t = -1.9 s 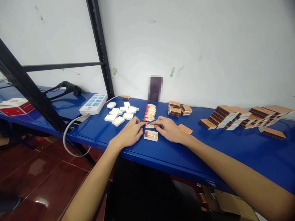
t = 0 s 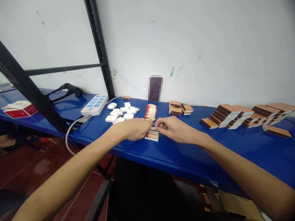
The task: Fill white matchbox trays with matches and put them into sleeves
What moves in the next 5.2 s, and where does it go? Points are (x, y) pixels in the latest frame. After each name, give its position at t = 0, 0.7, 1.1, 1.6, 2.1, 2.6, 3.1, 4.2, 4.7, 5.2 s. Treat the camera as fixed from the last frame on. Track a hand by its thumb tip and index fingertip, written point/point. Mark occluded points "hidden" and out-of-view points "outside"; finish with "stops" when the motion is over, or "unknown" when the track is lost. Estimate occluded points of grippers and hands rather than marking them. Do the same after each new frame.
orange matchbox sleeve: (185, 131) (179, 136) (176, 139) (167, 138) (158, 140) (209, 119) hidden (211, 120) stops
small bunch of red-tipped matches: (153, 128) (153, 135) (155, 135) (155, 138) hidden hidden hidden hidden hidden hidden
white matchbox tray: (118, 120) (118, 120) (118, 120) (118, 120) (118, 120) (118, 120) (118, 120) (150, 136) (152, 138) (152, 138)
orange matchbox sleeve: (176, 110) (176, 110) (176, 110) (176, 110) (176, 110) (176, 110) (176, 110) (177, 123) (181, 125) (181, 125)
left hand: (146, 131)/(147, 132) (148, 133)/(150, 131) (153, 141)/(156, 130) (155, 144)/(158, 134) (158, 149)/(160, 134) (159, 144)/(159, 139) (145, 131)/(144, 127) (154, 140)/(158, 135) (151, 129)/(155, 125) (144, 127)/(147, 121)
right hand: (156, 128)/(157, 132) (167, 125)/(167, 125) (180, 143)/(174, 130) (172, 142)/(168, 134) (163, 145)/(158, 139) (211, 122)/(211, 123) (203, 118)/(205, 118) (176, 125)/(172, 117) (153, 123)/(152, 122) (155, 123)/(153, 123)

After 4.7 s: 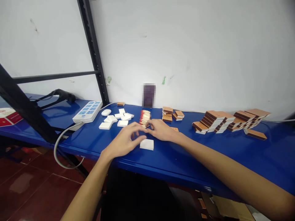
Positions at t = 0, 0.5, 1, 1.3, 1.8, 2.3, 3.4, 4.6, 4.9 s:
left hand: (146, 136)/(149, 132) (139, 134)/(142, 128) (139, 134)/(142, 128) (138, 134)/(143, 128) (139, 135)/(142, 129) (139, 134)/(141, 127) stops

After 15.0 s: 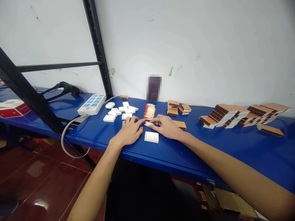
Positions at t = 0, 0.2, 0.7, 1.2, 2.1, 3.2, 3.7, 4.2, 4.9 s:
left hand: (143, 127)/(146, 120) (143, 127)/(146, 120) (146, 127)/(147, 124) (147, 127)/(148, 128) (147, 127)/(147, 127) (146, 126)/(144, 128) (145, 126)/(144, 129) (145, 126)/(145, 128) (148, 130)/(142, 136)
right hand: (150, 125)/(148, 123) (150, 125)/(148, 124) (148, 127)/(147, 127) (148, 128)/(148, 128) (148, 127)/(148, 129) (148, 127)/(148, 129) (147, 128)/(147, 129) (149, 127)/(150, 129) (153, 126)/(153, 128)

